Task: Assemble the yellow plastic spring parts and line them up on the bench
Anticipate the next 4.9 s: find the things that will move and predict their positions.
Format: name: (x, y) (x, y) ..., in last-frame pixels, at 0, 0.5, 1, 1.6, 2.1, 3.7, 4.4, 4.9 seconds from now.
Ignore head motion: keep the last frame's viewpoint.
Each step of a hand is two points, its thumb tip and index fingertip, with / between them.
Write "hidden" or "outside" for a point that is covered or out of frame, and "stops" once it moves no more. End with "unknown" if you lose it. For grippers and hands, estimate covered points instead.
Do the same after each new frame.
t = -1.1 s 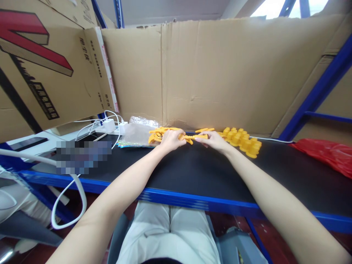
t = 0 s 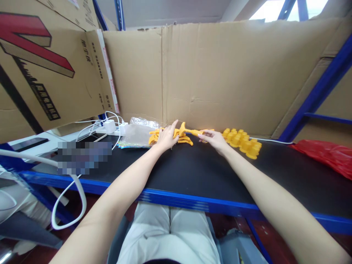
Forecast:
yellow T-handle corkscrew: (184, 130) (199, 125) (195, 134) (195, 134) (195, 134) stops
yellow plastic corkscrew sleeve: (196, 133) (206, 131) (202, 137) (202, 137) (200, 137) (195, 137) stops
left hand: (178, 136)/(178, 121) (178, 138)/(180, 126) (179, 139)/(181, 128) (178, 140)/(181, 129) (179, 139)/(181, 130) (179, 140)/(183, 131) (179, 140)/(180, 138) (173, 142)/(175, 142)
right hand: (198, 136)/(199, 133) (204, 135)/(206, 130) (201, 141)/(199, 135) (205, 141)/(205, 134) (204, 139)/(206, 139) (214, 143)/(216, 139) (212, 139)/(219, 137) unknown

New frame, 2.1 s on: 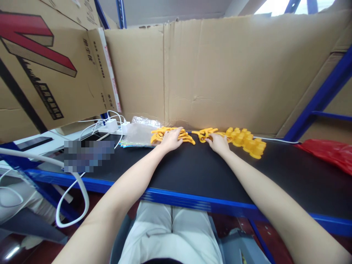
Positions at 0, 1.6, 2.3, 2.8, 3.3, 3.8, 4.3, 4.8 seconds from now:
yellow plastic corkscrew sleeve: hidden hidden hidden (249, 147) (232, 146) (215, 146) (208, 144) (204, 142)
left hand: (181, 138)/(183, 129) (182, 139)/(185, 130) (181, 139)/(182, 137) (175, 141)/(177, 141) (173, 142)/(175, 140) (171, 140)/(175, 140) (166, 137)/(173, 134) (164, 137)/(168, 135)
right hand: (207, 138)/(208, 138) (217, 142)/(219, 138) (215, 138)/(222, 136) unknown

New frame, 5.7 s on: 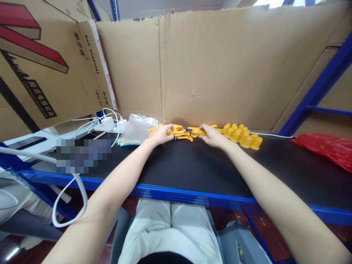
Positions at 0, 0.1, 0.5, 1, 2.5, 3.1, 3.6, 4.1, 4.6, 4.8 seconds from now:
yellow plastic corkscrew sleeve: (199, 132) (199, 131) (194, 135) stops
right hand: (200, 136)/(199, 132) (200, 136)/(199, 132) (195, 137)/(191, 133) (194, 140)/(190, 134) (197, 129)/(196, 142) (197, 129)/(197, 142) (196, 138)/(194, 131) (197, 137)/(196, 134) (196, 141)/(196, 134) (197, 140)/(196, 136)

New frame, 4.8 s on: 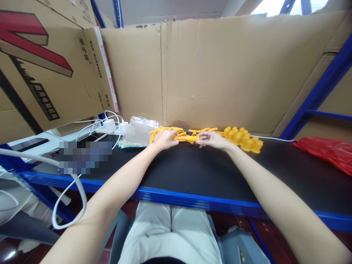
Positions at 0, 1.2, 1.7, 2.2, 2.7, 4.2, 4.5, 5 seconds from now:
yellow T-handle corkscrew: (180, 138) (180, 135) (198, 116) (193, 119) (186, 125) (188, 129) stops
yellow plastic corkscrew sleeve: (194, 139) (194, 135) (212, 121) (203, 126) (189, 131) (191, 135) stops
yellow T-handle corkscrew: hidden hidden hidden hidden hidden (178, 136) (172, 124) (167, 124)
left hand: (177, 140)/(176, 138) (178, 138)/(178, 134) (184, 144)/(186, 135) (179, 143)/(181, 142) (178, 143)/(179, 143) (179, 139)/(179, 141) (173, 128)/(175, 129) (173, 126)/(173, 127)
right hand: (197, 142)/(197, 139) (196, 133)/(197, 136) (213, 119)/(217, 120) (201, 129)/(202, 123) (186, 135)/(186, 131) (191, 138)/(188, 133) (190, 138)/(188, 134) (197, 128)/(199, 128)

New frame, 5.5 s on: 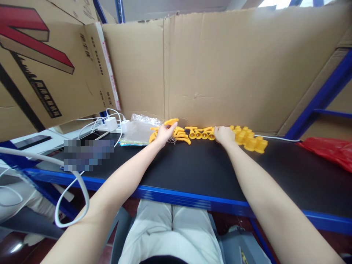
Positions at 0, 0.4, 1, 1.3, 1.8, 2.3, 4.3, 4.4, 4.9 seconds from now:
yellow T-handle corkscrew: (171, 124) (173, 128) (184, 145) (184, 146) (184, 147) (184, 146) (185, 147) (185, 146) (180, 137)
yellow plastic corkscrew sleeve: hidden hidden hidden hidden (248, 146) (245, 147) (234, 146) (227, 141) (220, 135)
left hand: (177, 123)/(177, 127) (179, 126)/(178, 124) (186, 147)/(184, 144) (185, 148)/(183, 143) (185, 148)/(182, 144) (186, 148)/(182, 144) (185, 148)/(182, 144) (183, 148)/(183, 142) (178, 140)/(178, 135)
right hand: (216, 128)/(218, 132) (213, 126)/(215, 131) (198, 141)/(201, 144) (199, 145)/(203, 147) (243, 130)/(245, 130) (240, 140)/(244, 135) (232, 146)/(230, 140) (227, 146)/(225, 141) (218, 134)/(215, 126)

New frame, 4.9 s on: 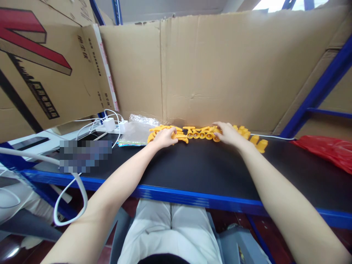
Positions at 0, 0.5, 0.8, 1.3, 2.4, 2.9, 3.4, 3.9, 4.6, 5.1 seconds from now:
yellow plastic corkscrew sleeve: (217, 134) (204, 135) (203, 137) (202, 136) (194, 140) (193, 139) (194, 137) (193, 137) stops
right hand: (215, 133)/(212, 126) (205, 138)/(206, 134) (202, 140)/(203, 136) (202, 141)/(201, 136) (197, 144)/(196, 136) (194, 141)/(195, 136) (198, 132)/(197, 144) (196, 133)/(200, 142) (196, 141)/(196, 137) (195, 135)/(195, 143)

